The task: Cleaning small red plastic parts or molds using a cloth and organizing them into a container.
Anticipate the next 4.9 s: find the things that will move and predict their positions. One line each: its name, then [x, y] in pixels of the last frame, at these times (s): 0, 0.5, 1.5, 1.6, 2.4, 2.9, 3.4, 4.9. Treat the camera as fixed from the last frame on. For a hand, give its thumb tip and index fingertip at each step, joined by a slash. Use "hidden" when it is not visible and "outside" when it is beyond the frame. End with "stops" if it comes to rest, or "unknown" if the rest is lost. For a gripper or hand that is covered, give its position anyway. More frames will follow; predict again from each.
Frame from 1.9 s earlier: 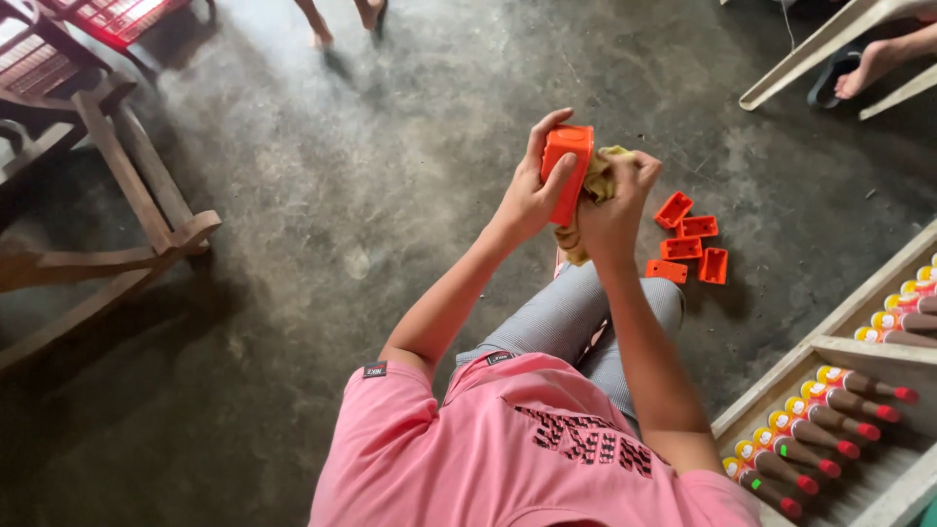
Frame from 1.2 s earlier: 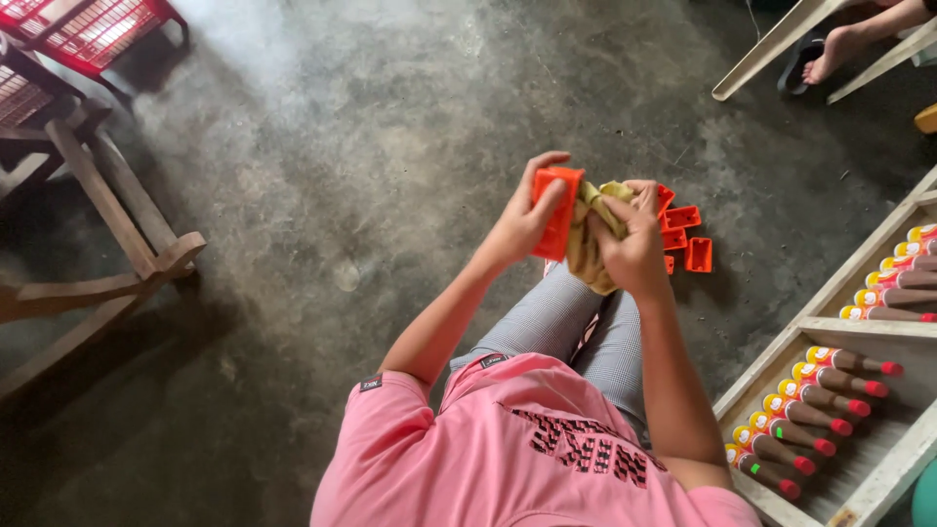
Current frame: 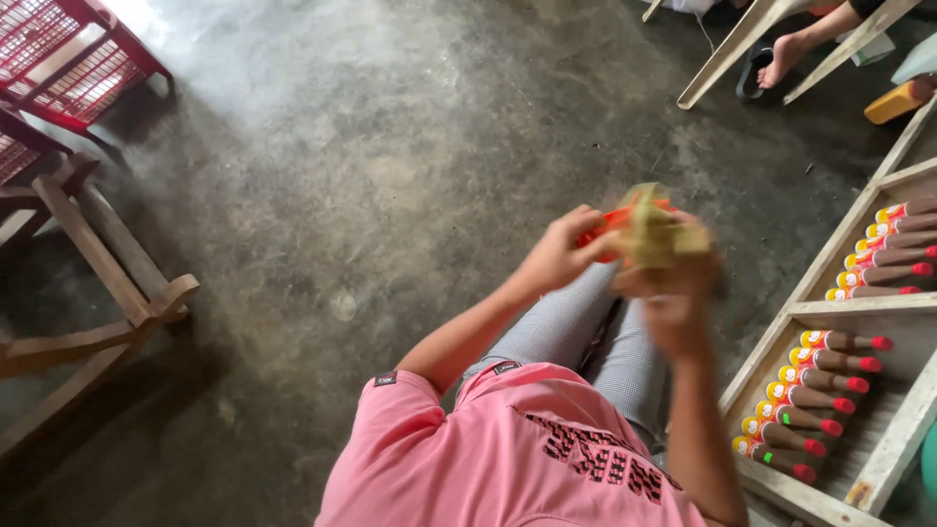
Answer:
red-orange plastic box: [611, 230] [701, 244] [716, 277] [735, 287] [726, 281] [718, 240] [746, 251] [674, 262]
yellow-green cloth: [656, 234] [742, 226] [772, 256] [759, 261] [729, 247] [703, 276] [735, 283] [729, 266]
left hand: [613, 246]/[604, 244] [681, 273]/[656, 278] [724, 302]/[722, 285] [743, 308]/[720, 300] [736, 294]/[690, 301] [731, 278]/[682, 276] [751, 302]/[709, 284] [671, 222]/[690, 212]
right hand: [623, 268]/[648, 227] [784, 231]/[748, 215] [741, 250]/[744, 247] [757, 241]/[741, 252] [762, 254]/[732, 259] [748, 273]/[711, 261] [747, 305]/[720, 287] [698, 284]/[738, 249]

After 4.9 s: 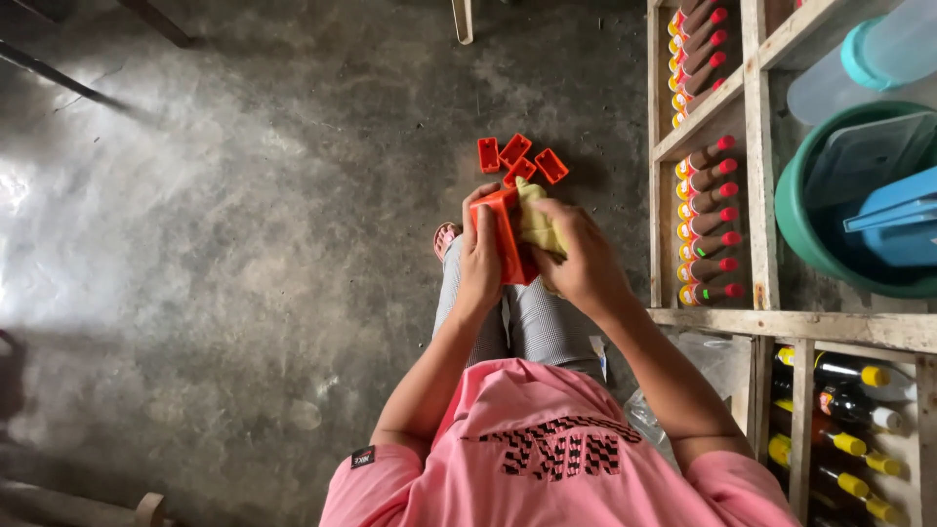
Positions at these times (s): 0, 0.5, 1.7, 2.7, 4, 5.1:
red-orange plastic box: [505, 236] [509, 247] [507, 233] [519, 242] [538, 232] [561, 206]
yellow-green cloth: [537, 220] [538, 259] [541, 236] [552, 268] [570, 271] [641, 241]
left hand: [478, 207]/[490, 185] [497, 213]/[505, 194] [496, 207]/[501, 184] [512, 207]/[519, 188] [550, 227]/[557, 206] [542, 212]/[539, 213]
right hand: [529, 247]/[531, 205] [536, 266]/[522, 256] [526, 227]/[523, 236] [542, 258]/[543, 248] [544, 271]/[567, 243] [627, 231]/[665, 199]

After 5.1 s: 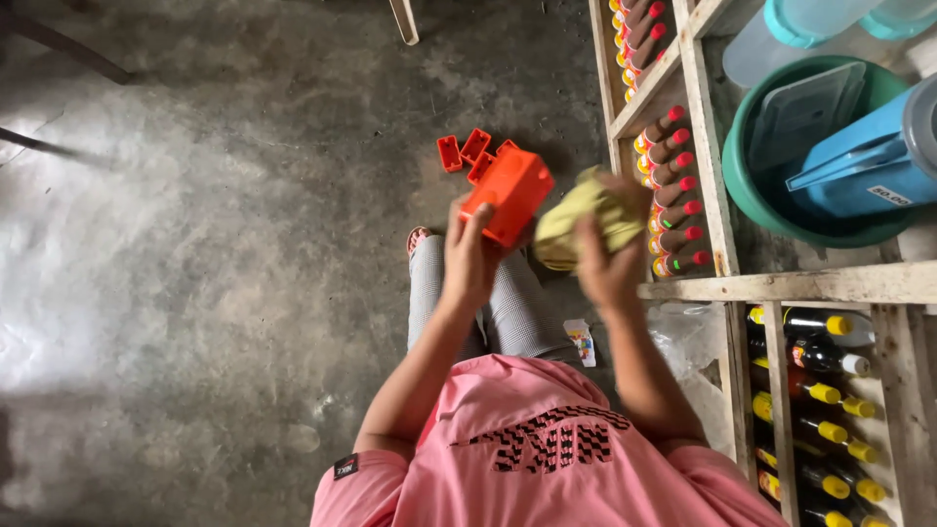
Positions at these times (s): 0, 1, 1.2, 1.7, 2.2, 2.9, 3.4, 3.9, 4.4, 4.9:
red-orange plastic box: [508, 195] [546, 181] [553, 214] [527, 223] [512, 231] [528, 236] [545, 245] [564, 243] [648, 221] [924, 55]
yellow-green cloth: [586, 220] [551, 218] [601, 193] [586, 239] [550, 242] [548, 253] [568, 254] [583, 263] [693, 241] [720, 249]
left hand: [490, 204]/[488, 205] [562, 250]/[552, 254] [572, 264]/[561, 262] [495, 208]/[497, 169] [494, 227]/[511, 166] [534, 209]/[533, 195] [558, 209]/[555, 203] [578, 211]/[579, 199] [669, 225]/[640, 168] [875, 96]/[917, 12]
right hand: [571, 212]/[602, 174] [533, 232]/[555, 190] [568, 187]/[591, 158] [553, 240]/[574, 214] [551, 246]/[547, 228] [550, 244]/[545, 255] [549, 242]/[556, 249] [567, 262]/[570, 261] [691, 235]/[702, 220] [722, 249]/[737, 232]

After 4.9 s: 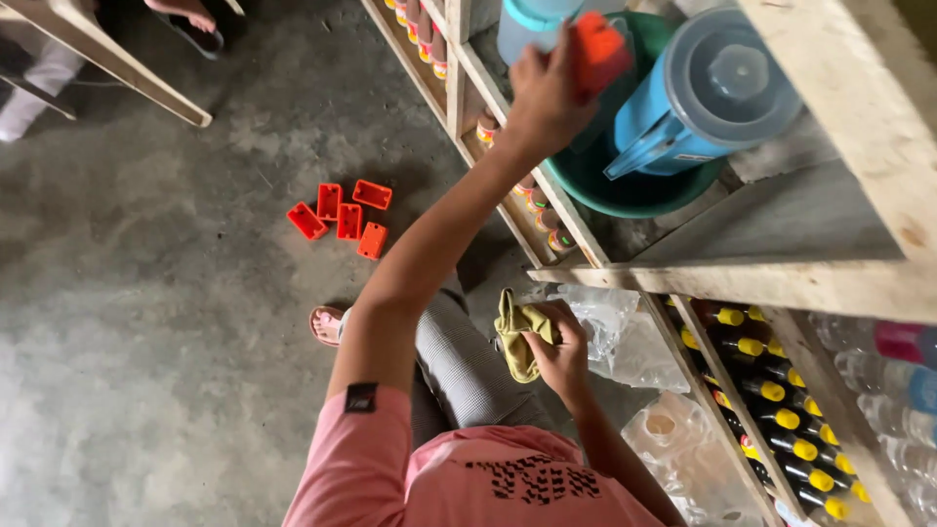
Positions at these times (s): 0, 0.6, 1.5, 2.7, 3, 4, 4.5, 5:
red-orange plastic box: [599, 53] [642, 58] hidden hidden hidden [484, 267] stops
yellow-green cloth: [523, 335] [520, 327] [389, 289] [400, 260] [398, 263] [337, 347] [355, 343] [329, 381]
red-orange plastic box: [372, 240] [372, 240] [372, 240] [367, 286] [366, 296] [370, 316] [368, 316] [367, 344]
left hand: [587, 99]/[566, 23] [620, 67]/[631, 21] [308, 302]/[305, 297] [374, 303]/[363, 288] [369, 299]/[360, 289] [381, 361]/[340, 320] [372, 387]/[317, 340] [369, 404]/[329, 360]
right hand: [526, 332]/[528, 312] [519, 320]/[522, 305] [383, 281]/[397, 269] [394, 249]/[409, 240] [394, 252]/[407, 243] [326, 356]/[325, 340] [339, 338]/[353, 330] [324, 382]/[325, 370]

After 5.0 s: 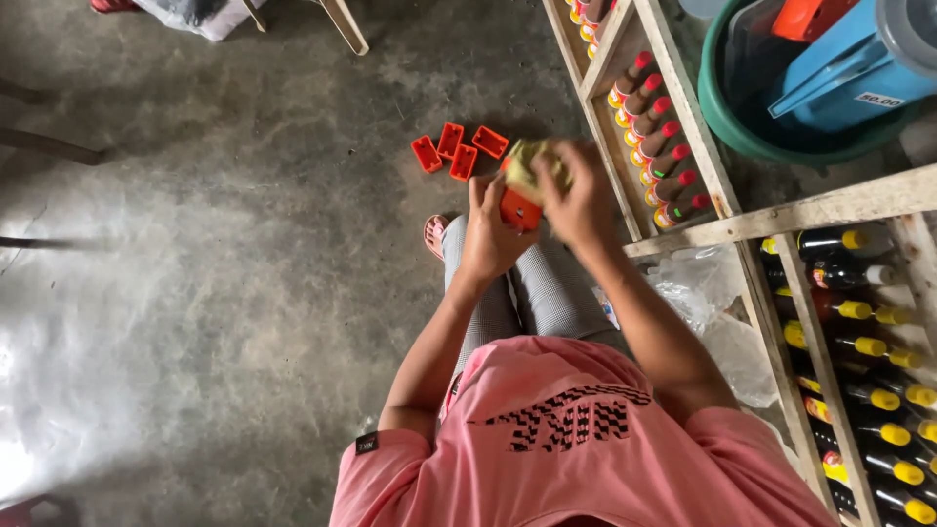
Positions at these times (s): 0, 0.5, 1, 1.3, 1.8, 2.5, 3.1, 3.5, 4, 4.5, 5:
yellow-green cloth: [533, 168] [572, 181] [545, 178] [547, 148] [571, 149] [575, 169] [597, 137] [526, 178] [525, 177] [526, 179] [521, 213]
red-orange plastic box: [520, 202] [537, 200] [550, 143] [540, 176] [543, 171] [512, 192] [511, 185] [498, 178] [485, 176] [484, 181] [485, 194]
left hand: [535, 228]/[517, 172] [550, 252]/[516, 159] [540, 218]/[521, 183] [544, 217]/[529, 184] [539, 213]/[520, 184] [490, 179]/[509, 139] [554, 225]/[527, 157] [450, 145]/[505, 147] [439, 149]/[489, 150] [445, 150]/[480, 149] [468, 172]/[498, 159]
right hand: [530, 166]/[533, 156] [556, 161]/[563, 143] [538, 187]/[539, 154] [530, 153]/[535, 131] [562, 132]/[557, 128] [577, 164]/[580, 146] [585, 126]/[592, 100] [525, 172]/[522, 160] [502, 173]/[499, 175] [510, 194]/[509, 181] [512, 204]/[499, 198]

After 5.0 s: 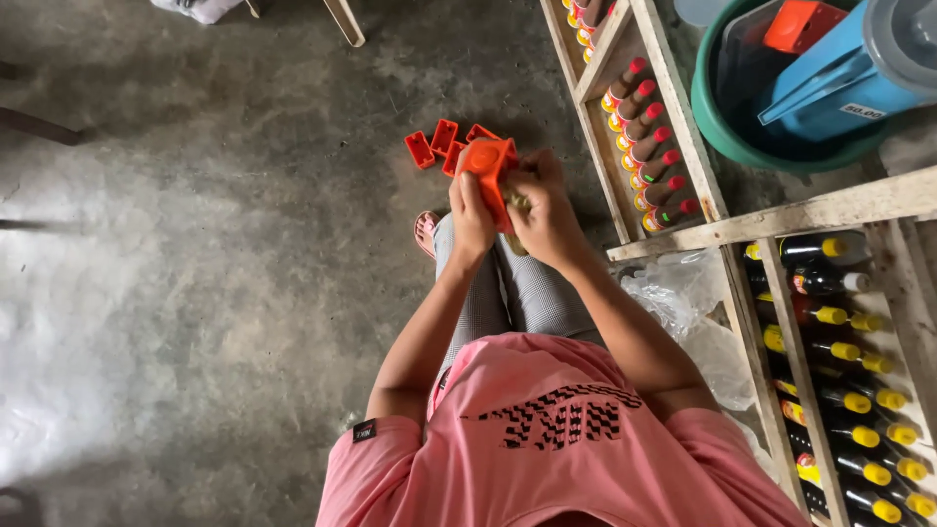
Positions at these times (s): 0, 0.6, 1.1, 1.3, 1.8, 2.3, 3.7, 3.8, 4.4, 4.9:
yellow-green cloth: [517, 208] [499, 208] [518, 235] [513, 229] [519, 223] [542, 182] [535, 161] [548, 146] [580, 159] [562, 146]
red-orange plastic box: [489, 177] [475, 173] [494, 196] [490, 195] [499, 204] [476, 195] [507, 154] [517, 158] [524, 151] [527, 197]
left hand: [465, 165]/[495, 153] [448, 155]/[472, 152] [480, 155]/[507, 184] [476, 153]/[502, 171] [488, 164]/[499, 161] [443, 150]/[476, 167] [505, 168]/[505, 182] [511, 173]/[509, 192] [499, 169]/[486, 134] [511, 217]/[503, 138]
right hand: [508, 198]/[496, 192] [476, 219]/[495, 217] [494, 257]/[517, 230] [493, 236]/[512, 227] [505, 226]/[510, 201] [546, 170]/[576, 140] [512, 180]/[505, 157] [533, 155]/[521, 123] [557, 136]/[567, 129] [545, 139]/[541, 108]

